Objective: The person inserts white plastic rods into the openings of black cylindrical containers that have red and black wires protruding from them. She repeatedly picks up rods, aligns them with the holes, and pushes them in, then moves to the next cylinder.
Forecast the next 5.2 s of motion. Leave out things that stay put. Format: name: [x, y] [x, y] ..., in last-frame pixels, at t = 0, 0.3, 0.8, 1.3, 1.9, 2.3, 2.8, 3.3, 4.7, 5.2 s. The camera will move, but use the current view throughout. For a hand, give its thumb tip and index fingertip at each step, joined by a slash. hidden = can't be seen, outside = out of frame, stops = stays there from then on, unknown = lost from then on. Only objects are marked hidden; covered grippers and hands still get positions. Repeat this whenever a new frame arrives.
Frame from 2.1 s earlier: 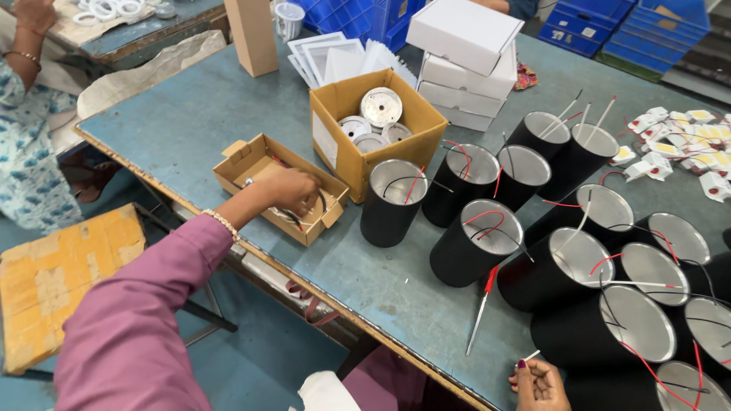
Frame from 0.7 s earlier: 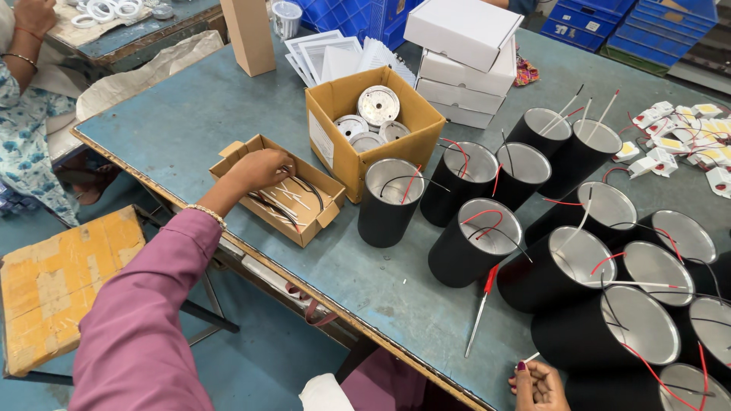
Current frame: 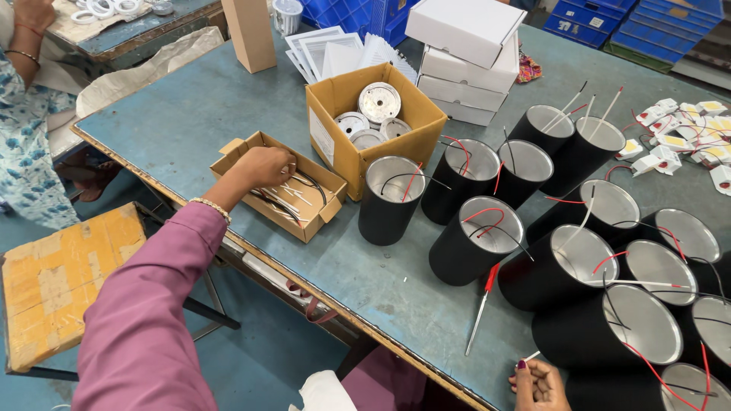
bunch of white plastic rods: hidden hidden hidden hidden hidden [288, 188] [298, 179] [297, 177] [270, 153] [292, 181]
left hand: [288, 174]/[288, 173] [285, 178]/[285, 175] [283, 169]/[279, 164] [286, 168]/[279, 170] [293, 203]/[287, 188] [284, 216]/[281, 205] [300, 184]/[296, 184] [308, 184]/[305, 185] [276, 154]/[276, 166] [295, 196]/[293, 191]

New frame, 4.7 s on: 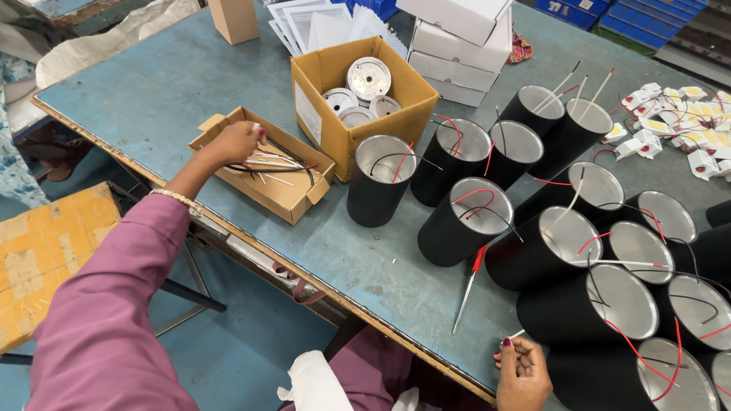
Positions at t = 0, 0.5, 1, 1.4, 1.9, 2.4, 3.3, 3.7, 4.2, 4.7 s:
shallow cardboard tray: [262, 167] [262, 167] [262, 167] [273, 164] [296, 208] stops
bunch of white plastic rods: [255, 130] [278, 160] [271, 145] [230, 150] [274, 182] [277, 182] [283, 183] [281, 184] [289, 194] [297, 204]
left hand: [261, 130]/[261, 143] [282, 175]/[280, 170] [273, 149]/[262, 145] [242, 168]/[230, 149] [279, 196]/[271, 192] [279, 197]/[279, 195] [288, 204]/[288, 202] [285, 207]/[282, 190] [293, 240]/[281, 222] [295, 219]/[283, 210]
right hand: [507, 343]/[508, 342] [510, 343]/[510, 341] [507, 341]/[510, 340] [509, 337]/[511, 333] [509, 353]/[501, 348] [510, 354]/[513, 356] [506, 339]/[506, 343] stops

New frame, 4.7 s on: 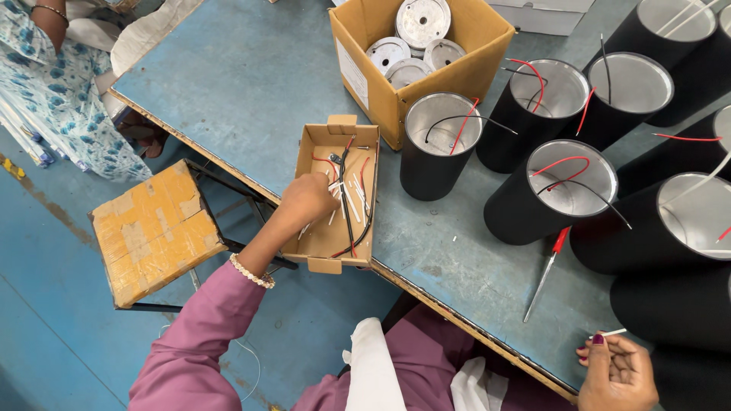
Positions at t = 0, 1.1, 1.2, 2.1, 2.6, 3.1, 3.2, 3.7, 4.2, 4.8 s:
bunch of white plastic rods: [336, 187] [337, 177] [364, 195] [487, 238] [485, 230] stops
white plastic rod: [612, 332] [604, 323] [601, 318] [625, 323] [532, 274] [522, 243] stops
white plastic rod: hidden hidden hidden hidden hidden hidden hidden [519, 267] [549, 356] [638, 268]
left hand: [336, 202]/[323, 193] [349, 187]/[339, 186] [371, 209]/[359, 208] [478, 244]/[490, 218] [499, 283]/[488, 261] [474, 263]/[470, 255] [463, 256]/[461, 248] [513, 280]/[524, 271] [539, 361]/[548, 359] [430, 268]/[425, 260]
right hand: [601, 336]/[601, 340] [589, 333]/[591, 333] [588, 327]/[591, 327] [622, 331]/[623, 329] [539, 290]/[548, 284] [721, 391]/outside [726, 389]/outside [672, 406]/outside [567, 376]/[559, 357] [636, 280]/[642, 281]

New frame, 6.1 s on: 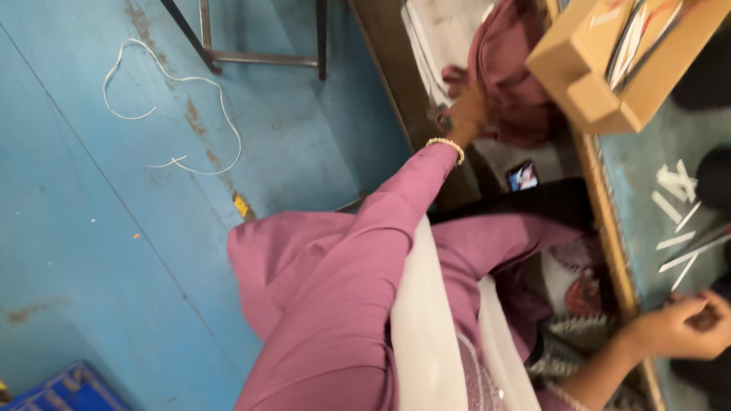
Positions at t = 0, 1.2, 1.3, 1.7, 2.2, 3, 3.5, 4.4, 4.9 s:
small white container: hidden hidden hidden hidden [479, 152] hidden hidden [558, 275] hidden
left hand: [502, 102]/[486, 91] [454, 18]/outside [456, 28]/[455, 1] [445, 60]/[445, 37] [471, 182]/[482, 168] [531, 237]/[543, 223] [574, 341]/[558, 339] [556, 275]/[548, 272] unknown
right hand: [696, 303]/[696, 295] [635, 253]/[637, 250] [634, 252]/[636, 248] [627, 250]/[633, 245] [560, 259]/[564, 254] [608, 278]/[628, 279] [586, 270]/[602, 273] [561, 265]/[565, 264] [591, 271]/[597, 269]

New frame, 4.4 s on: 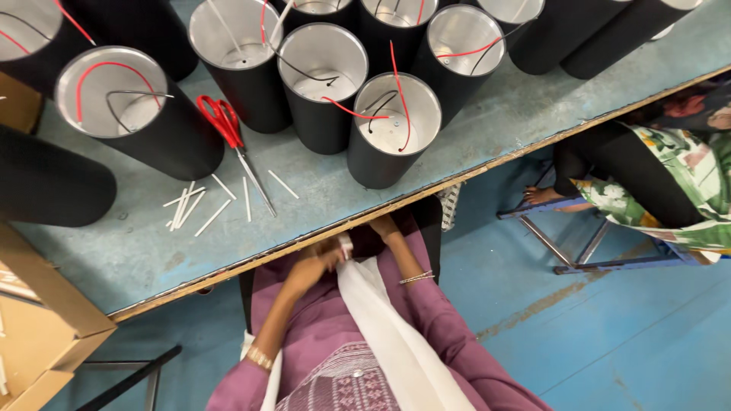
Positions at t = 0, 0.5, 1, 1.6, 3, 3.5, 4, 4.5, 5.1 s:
right hand: [356, 205]/[359, 195] [349, 206]/[351, 193] [346, 204]/[352, 183] [350, 206]/[349, 198] [343, 209]/[346, 192] [341, 206]/[344, 185] [336, 203]/[347, 172] [339, 204]/[348, 177] [354, 215]/[355, 204]

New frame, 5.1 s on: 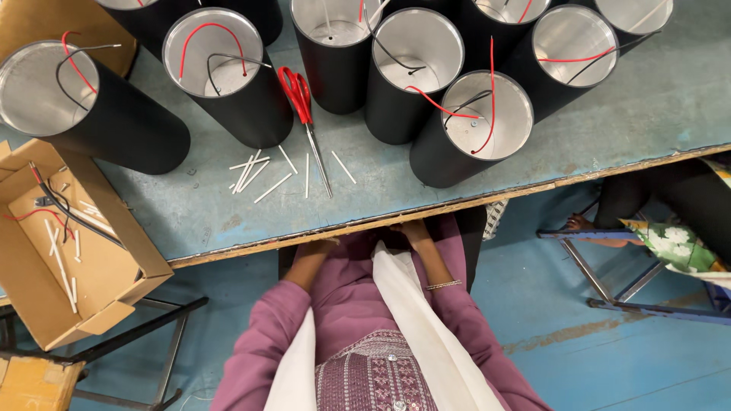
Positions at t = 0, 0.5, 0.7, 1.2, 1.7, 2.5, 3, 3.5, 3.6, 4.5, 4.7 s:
right hand: [390, 207]/[392, 196] [393, 208]/[395, 202] [392, 213]/[393, 206] [388, 216]/[393, 210] [388, 212]/[387, 202] [389, 221]/[393, 210] [389, 218]/[394, 209] [391, 218]/[393, 212] [392, 217]/[392, 212] [362, 233]/[361, 232] [351, 246]/[351, 245]

